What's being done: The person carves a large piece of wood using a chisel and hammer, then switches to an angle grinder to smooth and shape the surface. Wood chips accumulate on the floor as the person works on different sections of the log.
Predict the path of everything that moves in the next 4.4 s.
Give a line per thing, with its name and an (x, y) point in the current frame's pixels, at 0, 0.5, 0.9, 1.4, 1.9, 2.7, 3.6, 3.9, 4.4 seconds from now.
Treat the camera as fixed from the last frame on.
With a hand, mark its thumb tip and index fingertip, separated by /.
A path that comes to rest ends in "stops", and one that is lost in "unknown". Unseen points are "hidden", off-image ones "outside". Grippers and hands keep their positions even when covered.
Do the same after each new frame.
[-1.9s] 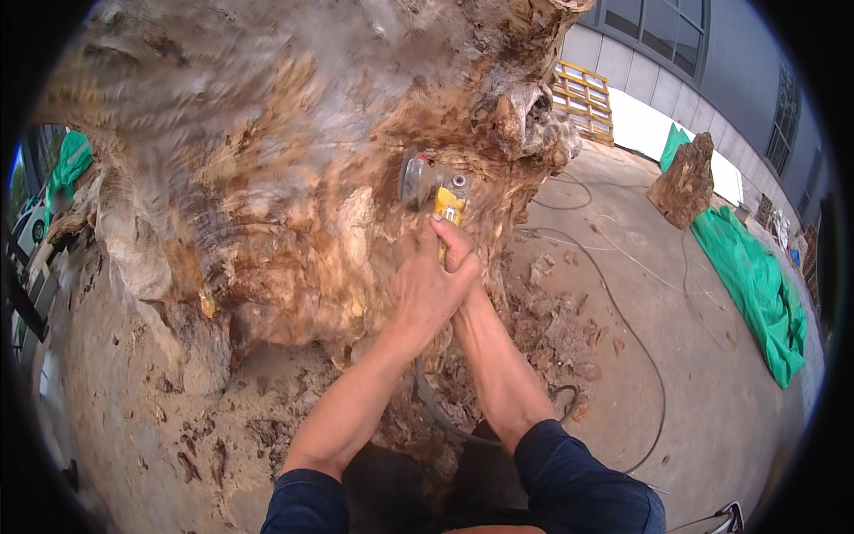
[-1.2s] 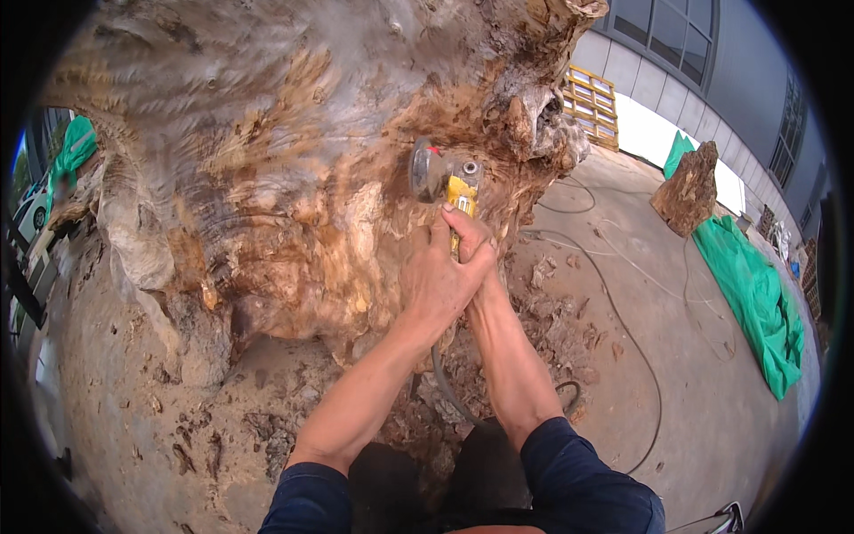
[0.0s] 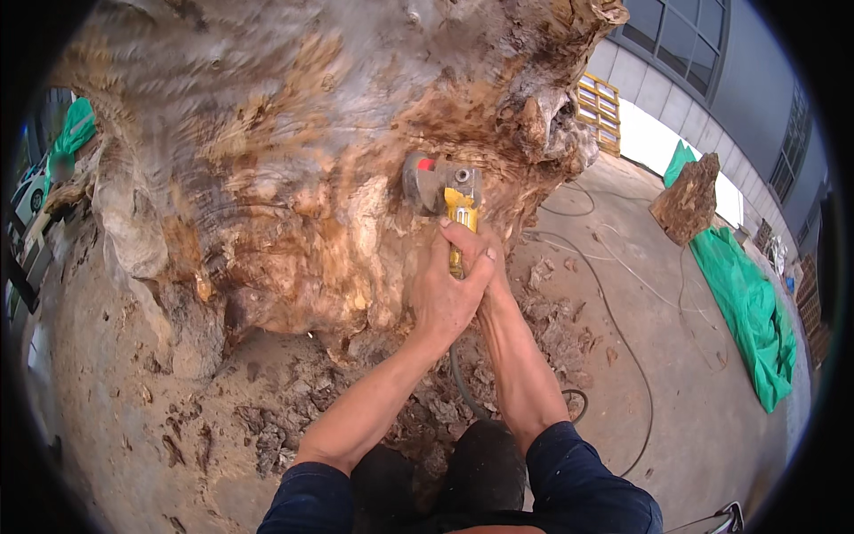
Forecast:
yellow angle grinder: (458, 196) (451, 212) (477, 206) (468, 195) (471, 207) (452, 210) (507, 205) (514, 218) (533, 242)
left hand: (484, 257)/(445, 229) (489, 265)/(458, 244) (493, 256)/(495, 248) (479, 242)/(493, 239) (488, 255)/(499, 254) (471, 253)/(488, 244) (527, 250)/(539, 236) (536, 263)/(547, 250) (561, 292)/(555, 280)
right hand: (445, 224)/(442, 227) (444, 237)/(442, 240) (470, 243)/(487, 235) (474, 230)/(492, 219) (482, 243)/(495, 232) (473, 241)/(482, 227) (510, 243)/(532, 234) (517, 253)/(534, 241) (529, 278)/(541, 267)

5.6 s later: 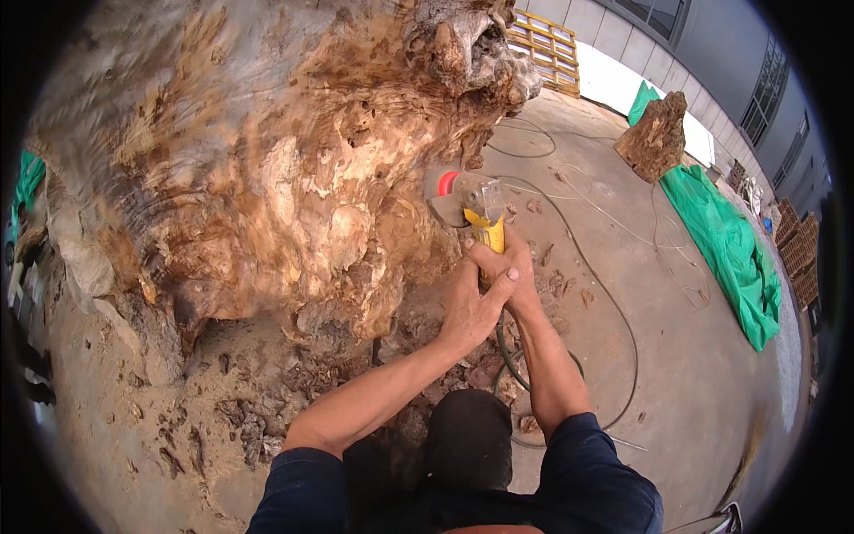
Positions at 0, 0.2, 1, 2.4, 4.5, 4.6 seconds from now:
yellow angle grinder: (482, 216) (480, 205) (446, 239) (435, 247) (499, 253) (495, 260)
left hand: (509, 270)/(487, 253) (504, 256)/(479, 233) (474, 285)/(467, 274) (472, 288)/(484, 270) (521, 320)/(474, 298) (515, 323)/(468, 302)
right hand: (469, 243)/(475, 233) (466, 229)/(470, 223) (447, 272)/(455, 256) (462, 281)/(473, 263) (476, 294)/(475, 282) (470, 298)/(469, 285)

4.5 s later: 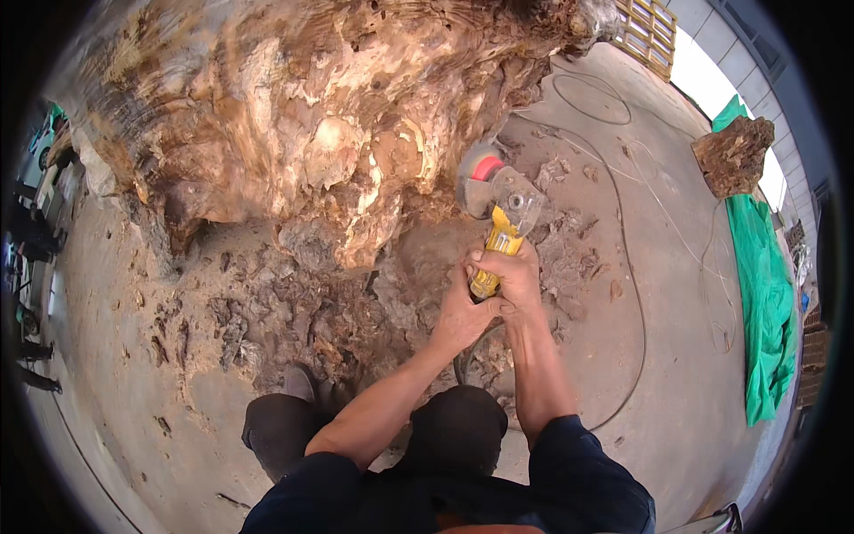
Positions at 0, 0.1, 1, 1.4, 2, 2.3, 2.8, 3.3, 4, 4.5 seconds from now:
yellow angle grinder: (507, 218) (503, 224) (483, 181) (483, 180) (495, 245) (499, 259) (458, 265) (291, 219) (141, 120) (141, 120)
left hand: (520, 303)/(480, 257) (513, 303)/(472, 259) (474, 243)/(447, 237) (475, 245)/(448, 229) (485, 303)/(451, 262) (483, 320)/(463, 283) (417, 312)/(439, 312) (339, 258)/(360, 244) (197, 280)/(208, 235) (341, 436)/(329, 393)
right hand: (477, 255)/(481, 241) (470, 258)/(474, 242) (455, 217)/(456, 208) (450, 214)/(454, 202) (465, 277)/(465, 254) (467, 288)/(467, 264) (425, 313)/(425, 280) (354, 320)/(355, 244) (555, 399)/(559, 403) (501, 439)/(507, 436)

